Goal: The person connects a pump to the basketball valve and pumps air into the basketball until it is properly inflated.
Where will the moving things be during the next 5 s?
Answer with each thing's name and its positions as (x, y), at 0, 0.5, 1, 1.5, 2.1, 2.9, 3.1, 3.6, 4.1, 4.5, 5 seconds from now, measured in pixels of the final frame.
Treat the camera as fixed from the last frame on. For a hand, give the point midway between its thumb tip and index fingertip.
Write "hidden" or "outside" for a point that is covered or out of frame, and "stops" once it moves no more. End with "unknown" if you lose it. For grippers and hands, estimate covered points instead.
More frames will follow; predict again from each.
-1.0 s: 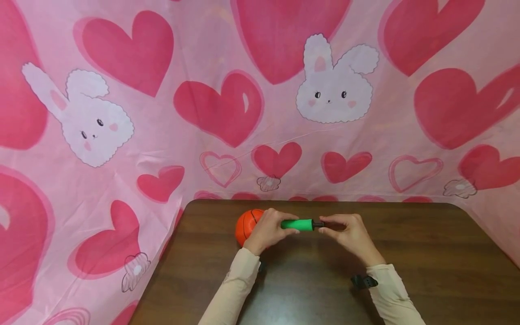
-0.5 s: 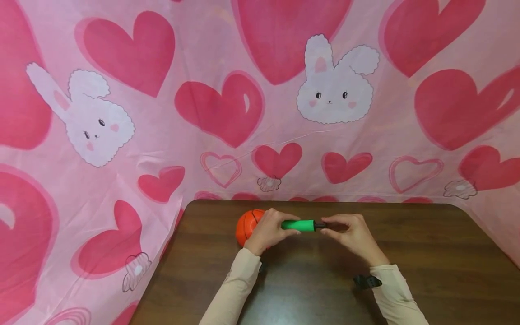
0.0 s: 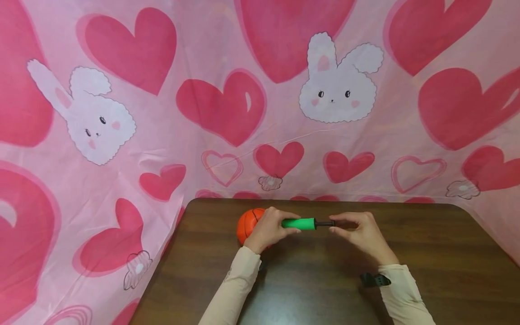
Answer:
right hand: (330, 227) (348, 224) (357, 222) (357, 223) (352, 223) (335, 224) (330, 225) (322, 228) (323, 228) (323, 228) (334, 227)

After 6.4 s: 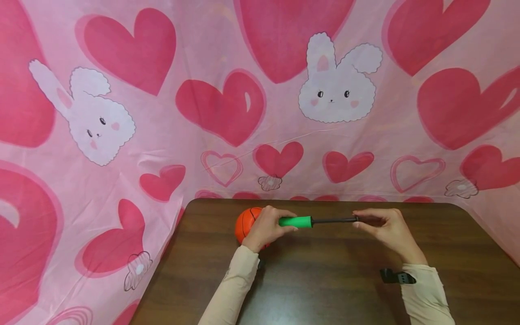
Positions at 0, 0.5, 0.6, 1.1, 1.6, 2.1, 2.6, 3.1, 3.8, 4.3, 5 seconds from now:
right hand: (356, 222) (349, 222) (345, 223) (326, 225) (319, 228) (319, 229) (321, 228) (337, 225) (353, 223) (350, 223) (330, 225)

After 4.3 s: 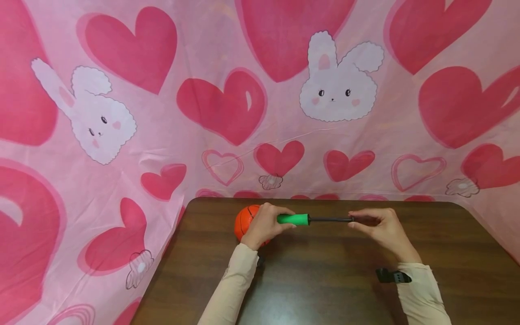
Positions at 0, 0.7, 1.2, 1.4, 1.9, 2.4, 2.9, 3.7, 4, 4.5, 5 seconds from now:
right hand: (351, 222) (331, 223) (319, 226) (320, 226) (320, 226) (322, 225) (344, 222) (353, 221) (352, 221) (343, 221) (330, 223)

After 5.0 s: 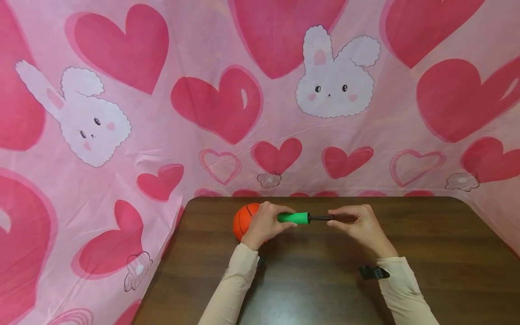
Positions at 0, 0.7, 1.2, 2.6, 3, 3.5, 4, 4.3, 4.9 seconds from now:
left hand: (297, 221) (300, 223) (301, 222) (276, 205) (266, 209) (263, 209) stops
right hand: (329, 221) (319, 222) (319, 222) (323, 223) (321, 225) stops

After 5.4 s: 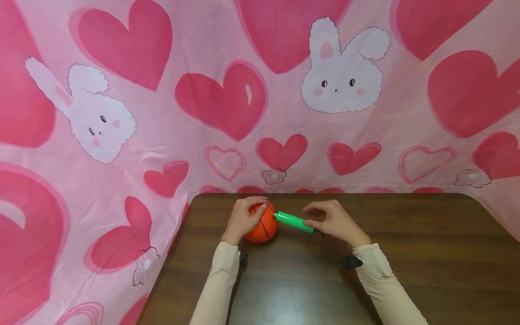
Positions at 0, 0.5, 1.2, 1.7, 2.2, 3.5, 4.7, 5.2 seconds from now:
green hand pump with black plunger: (299, 223) (298, 223) (300, 222) (303, 223) (306, 223) (313, 225) (355, 222) (354, 228)
left hand: (267, 204) (268, 206) (272, 211) (273, 212) (276, 214) (279, 215) (276, 213) (276, 212)
right hand: (303, 220) (278, 221) (280, 222) (282, 223) (286, 225) (293, 229) (336, 227) (334, 234)

